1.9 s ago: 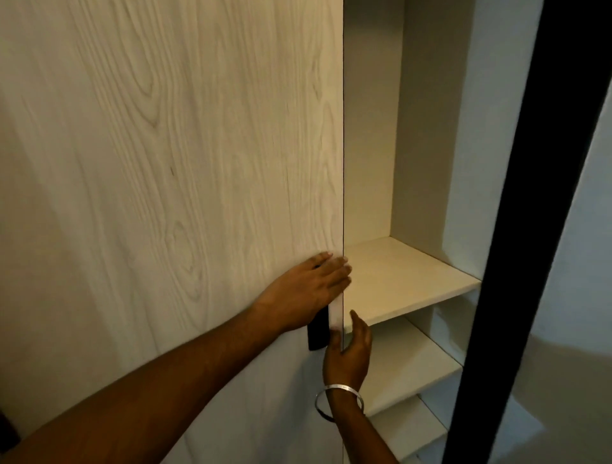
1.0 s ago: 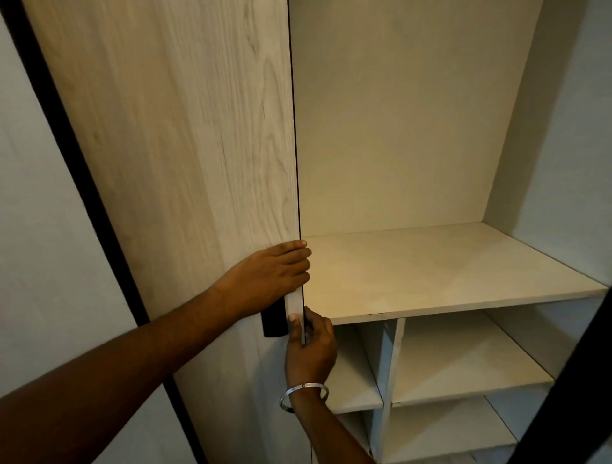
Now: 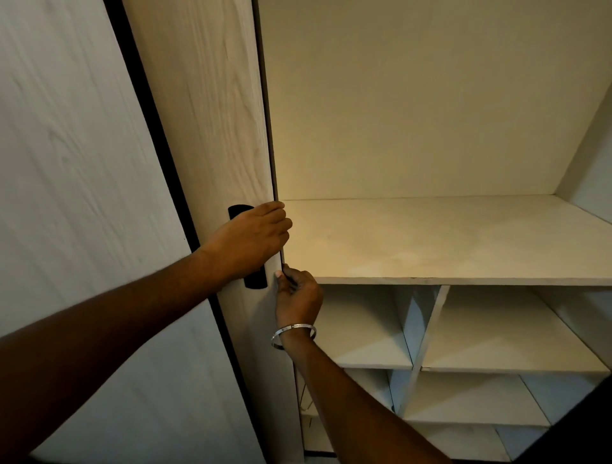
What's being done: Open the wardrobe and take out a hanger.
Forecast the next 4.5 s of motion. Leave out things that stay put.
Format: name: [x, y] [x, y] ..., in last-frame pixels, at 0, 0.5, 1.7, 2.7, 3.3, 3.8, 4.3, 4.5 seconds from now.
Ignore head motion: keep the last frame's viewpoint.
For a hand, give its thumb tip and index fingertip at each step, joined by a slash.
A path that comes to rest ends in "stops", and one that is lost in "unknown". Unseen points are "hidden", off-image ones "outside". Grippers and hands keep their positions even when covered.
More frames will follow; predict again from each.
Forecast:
light wood sliding wardrobe door: [225, 187] [215, 119] [215, 119] hidden hidden hidden hidden hidden
left hand: [263, 242]/[277, 230] [370, 165]/[357, 133] outside outside outside outside outside outside
right hand: [277, 275]/[281, 269] [390, 157]/[396, 147] outside outside outside outside outside outside

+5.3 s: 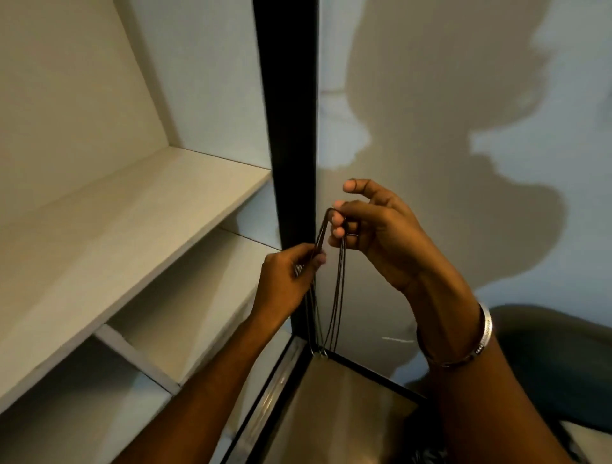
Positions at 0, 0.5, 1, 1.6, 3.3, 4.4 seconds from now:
bunch of wire hangers: [325, 277] [380, 383] outside outside outside hidden
left hand: [324, 254]/[324, 249] [395, 380]/[402, 359] outside unknown
right hand: [340, 208]/[339, 190] [472, 361]/[455, 360] outside unknown

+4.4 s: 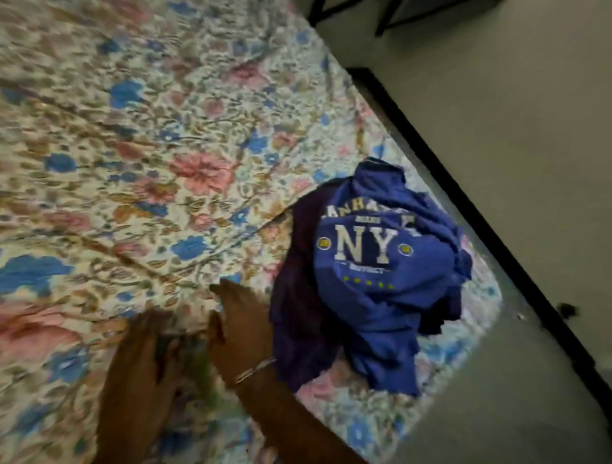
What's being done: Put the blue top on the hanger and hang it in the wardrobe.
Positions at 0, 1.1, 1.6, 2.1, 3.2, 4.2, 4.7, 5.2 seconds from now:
blue NY polo shirt: [390, 268] [208, 370] [132, 411] outside [69, 360] [47, 371] [25, 456] outside

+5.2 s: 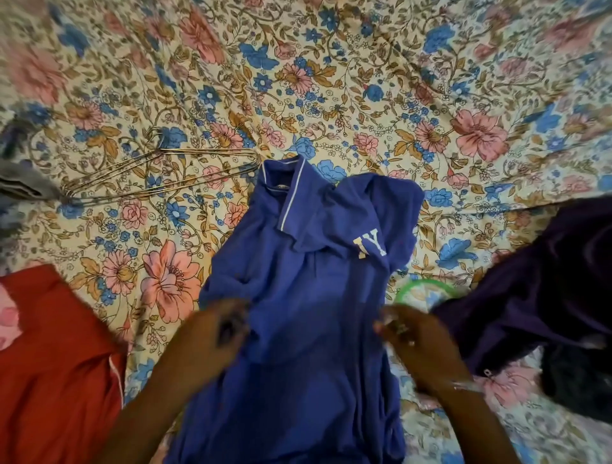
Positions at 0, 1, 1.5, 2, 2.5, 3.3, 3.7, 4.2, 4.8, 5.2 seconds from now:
blue NY polo shirt: [306, 320] [295, 309] [285, 316] [288, 320] [283, 325] [286, 329] [283, 329] [288, 324] [293, 312] [292, 314]
left hand: [249, 334]/[255, 310] [235, 242]/[221, 213] [230, 291]/[226, 272] [194, 278]/[202, 272] [219, 268]/[212, 271] [214, 275]/[204, 298] [180, 261]/[186, 260] [161, 252]/[161, 241] [320, 329]/[310, 290] [316, 324]/[305, 284]
right hand: [374, 330]/[377, 320] [339, 244]/[361, 205] [259, 269]/[231, 234] [237, 253]/[241, 246] [258, 234]/[246, 224] [283, 266]/[270, 270] [292, 292]/[283, 295] [216, 238]/[191, 208] [406, 262]/[427, 258] [465, 242]/[473, 243]

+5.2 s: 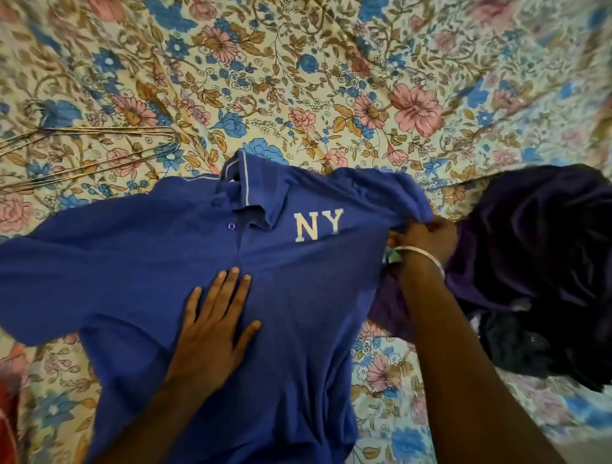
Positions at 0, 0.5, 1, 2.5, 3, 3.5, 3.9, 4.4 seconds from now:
single wire hanger: hidden hidden hidden [3, 157] [75, 194] [297, 222] [189, 218] [159, 212]
blue NY polo shirt: [234, 311] [242, 319] [232, 320] [232, 320] [232, 320] [236, 321] [217, 320] [230, 319]
left hand: [256, 321]/[243, 278] [151, 405]/[130, 401] [130, 320]/[113, 303] outside [67, 209]/[60, 187] [163, 243]/[183, 235] [125, 273]/[130, 237] [214, 214]/[221, 188]
right hand: [405, 219]/[412, 220] [305, 394]/[328, 369] [282, 276]/[288, 281] [36, 122]/[32, 121] [134, 179]/[139, 186] [300, 189]/[306, 198] [132, 205]/[138, 195] [223, 248]/[245, 226]

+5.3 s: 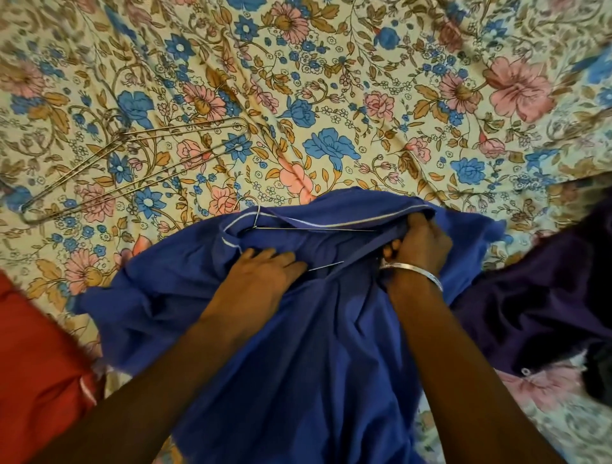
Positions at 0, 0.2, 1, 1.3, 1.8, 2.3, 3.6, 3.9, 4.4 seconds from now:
single wire hanger: [263, 244] [263, 243] [260, 230] [258, 194] [260, 202] stops
blue NY polo shirt: [306, 330] [305, 329] [298, 341] [293, 319] [293, 311] [294, 337] stops
left hand: [275, 291]/[300, 269] [272, 285]/[297, 268] [244, 204]/[252, 194] [242, 151]/[250, 147] [285, 389]/[269, 362] [276, 393]/[263, 382] [297, 317]/[301, 319] [294, 320]/[297, 314] [294, 318]/[297, 309]
right hand: [412, 215]/[407, 226] [416, 198]/[404, 241] [291, 280]/[297, 268] [300, 313]/[329, 291] [316, 350]/[326, 333] [304, 356]/[314, 346] [305, 312]/[302, 313] [301, 320]/[306, 315] [300, 321]/[299, 317]

